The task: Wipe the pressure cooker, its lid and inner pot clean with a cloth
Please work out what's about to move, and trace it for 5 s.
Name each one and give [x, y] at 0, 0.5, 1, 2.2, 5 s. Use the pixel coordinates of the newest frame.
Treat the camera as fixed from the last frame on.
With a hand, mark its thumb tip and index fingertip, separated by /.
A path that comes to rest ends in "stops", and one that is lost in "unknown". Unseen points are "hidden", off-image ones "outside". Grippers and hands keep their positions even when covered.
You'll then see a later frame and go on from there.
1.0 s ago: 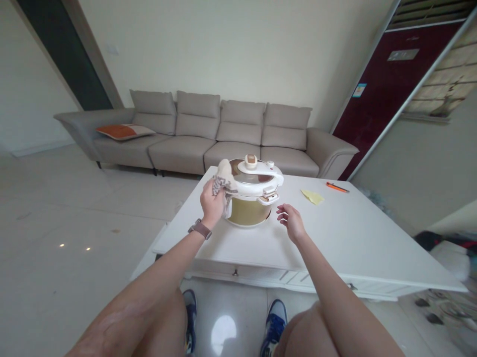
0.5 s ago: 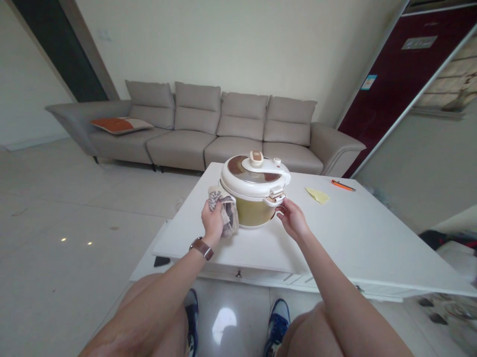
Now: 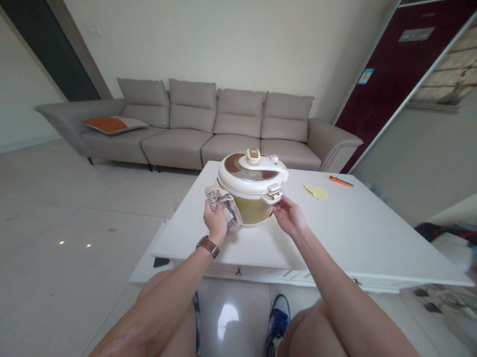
white and gold pressure cooker: [250, 187] [258, 187] [269, 186] [247, 186] [238, 186]
beige patterned cloth: [225, 207] [228, 201] [238, 196] [216, 203] [253, 224]
left hand: [219, 203]/[219, 200] [224, 196]/[222, 194] [235, 189]/[234, 187] [214, 194]/[214, 192] [238, 216]/[236, 212]
right hand: [280, 195]/[279, 193] [286, 197]/[286, 199] [295, 195]/[294, 207] [230, 193]/[227, 201] unknown

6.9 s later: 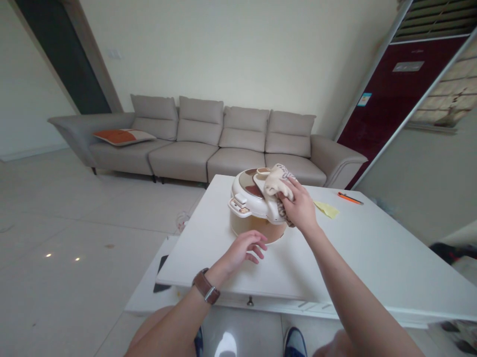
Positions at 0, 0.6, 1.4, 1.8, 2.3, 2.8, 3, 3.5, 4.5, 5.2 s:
white and gold pressure cooker: [258, 206] [258, 206] [258, 206] [258, 206] [258, 206] [258, 206] [258, 206] [267, 205] [276, 209] [276, 209]
beige patterned cloth: [277, 188] [267, 191] [268, 186] [264, 189] [266, 201] [269, 214] [271, 216] [272, 214] [280, 241] [279, 238]
left hand: [261, 239]/[266, 242] [266, 255]/[270, 255] [265, 270]/[271, 266] [270, 276]/[276, 274] [261, 270]/[265, 271] [231, 241]/[233, 245] [226, 213]/[227, 214] [237, 206]/[236, 213] [252, 221]/[252, 225] [234, 218]/[235, 220]
right hand: [281, 192]/[280, 180] [274, 192]/[268, 187] [273, 195]/[264, 185] [269, 201]/[258, 187] [271, 221]/[255, 205] [278, 239]/[259, 224] [286, 241]/[266, 224] [284, 235]/[266, 225] [280, 254]/[273, 252] [280, 252]/[272, 251]

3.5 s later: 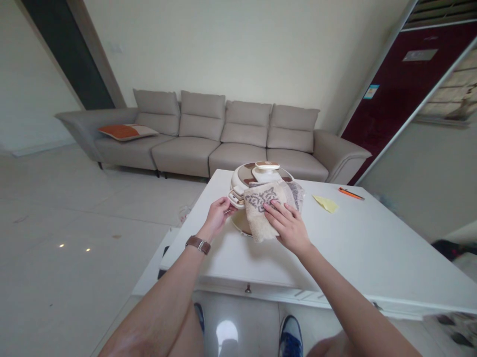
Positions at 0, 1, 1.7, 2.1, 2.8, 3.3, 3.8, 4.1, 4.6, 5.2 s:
white and gold pressure cooker: [262, 196] [272, 202] stops
beige patterned cloth: [268, 206] [277, 232] [275, 230] [288, 229] [264, 233] [280, 237] [262, 238] [262, 238] [289, 236] [265, 233]
left hand: [234, 198]/[233, 205] [248, 212]/[249, 216] [231, 209]/[233, 212] [233, 211]/[235, 214] [236, 213]/[238, 215] [237, 213]/[238, 215] [234, 213]/[236, 216] [236, 213]/[239, 216] [237, 214]/[239, 216] [241, 215]/[243, 218]
right hand: [279, 226]/[262, 216] [276, 245]/[269, 243] [276, 243]/[268, 242] [292, 243]/[280, 234] [250, 240]/[246, 228] [275, 247]/[268, 238] [250, 241]/[244, 232] [253, 244]/[247, 233] [290, 247]/[280, 243] [254, 243]/[249, 231]

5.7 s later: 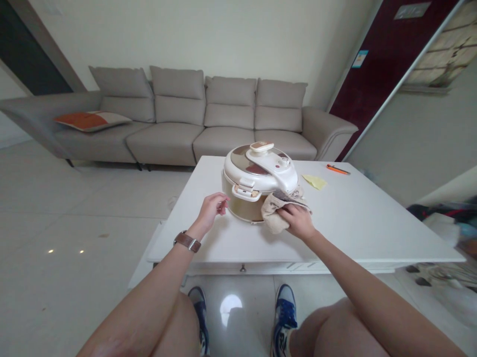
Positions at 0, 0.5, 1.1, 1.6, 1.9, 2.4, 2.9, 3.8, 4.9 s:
beige patterned cloth: [282, 208] [289, 180] [273, 190] [286, 181] [294, 174] [290, 181] [294, 182] [273, 162] [270, 174]
left hand: [226, 200]/[229, 202] [225, 201]/[229, 202] [225, 202]/[229, 204] [229, 203]/[232, 205] [229, 203]/[233, 205] [230, 204]/[233, 206] [232, 204]/[235, 206] stops
right hand: [278, 219]/[272, 212] [284, 192]/[280, 181] [273, 214]/[262, 200] unknown

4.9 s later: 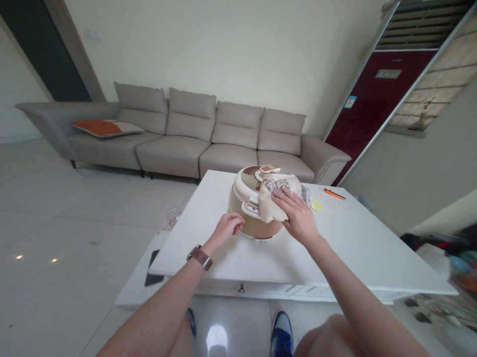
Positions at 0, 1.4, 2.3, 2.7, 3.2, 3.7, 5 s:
beige patterned cloth: [279, 195] [303, 214] [269, 170] [296, 169] [274, 180] [278, 179] [276, 203]
left hand: [241, 221]/[244, 224] [238, 238]/[239, 243] [242, 240]/[245, 244] [244, 241]/[246, 244] [244, 244]/[247, 247] stops
right hand: [285, 216]/[269, 199] [306, 215]/[297, 207] [272, 173]/[266, 162] [298, 164]/[295, 160] [275, 187]/[274, 183] [279, 186]/[276, 182] [276, 220]/[268, 203]

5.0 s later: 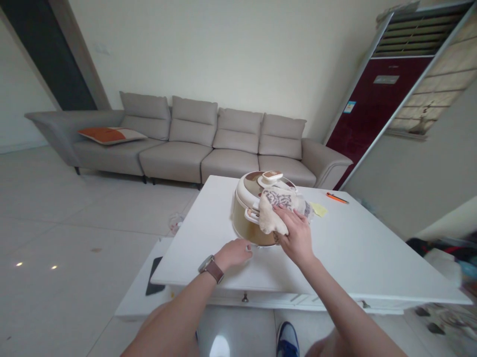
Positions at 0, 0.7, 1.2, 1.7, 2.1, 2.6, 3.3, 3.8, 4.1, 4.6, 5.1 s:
beige patterned cloth: [279, 209] [284, 206] [280, 230] [268, 222] [328, 212] [259, 204] [255, 206] [262, 226] [287, 220] [335, 201] [294, 214]
left hand: [249, 254]/[251, 254] [247, 256]/[249, 258] [248, 257]/[249, 257] [248, 258]/[251, 259] [246, 257]/[248, 257] [246, 257]/[248, 259] [243, 264]/[245, 264] [239, 256]/[241, 256] [237, 258]/[238, 257] [240, 257]/[242, 258] [252, 223]/[256, 223]
right hand: [280, 227]/[271, 210] [288, 215]/[283, 196] [285, 241]/[280, 226] [267, 240]/[262, 220] [334, 217]/[334, 209] [251, 218]/[246, 211] [257, 219]/[248, 207] [270, 246]/[253, 236] [301, 230]/[291, 213] [340, 203]/[340, 193] [297, 230]/[292, 214]

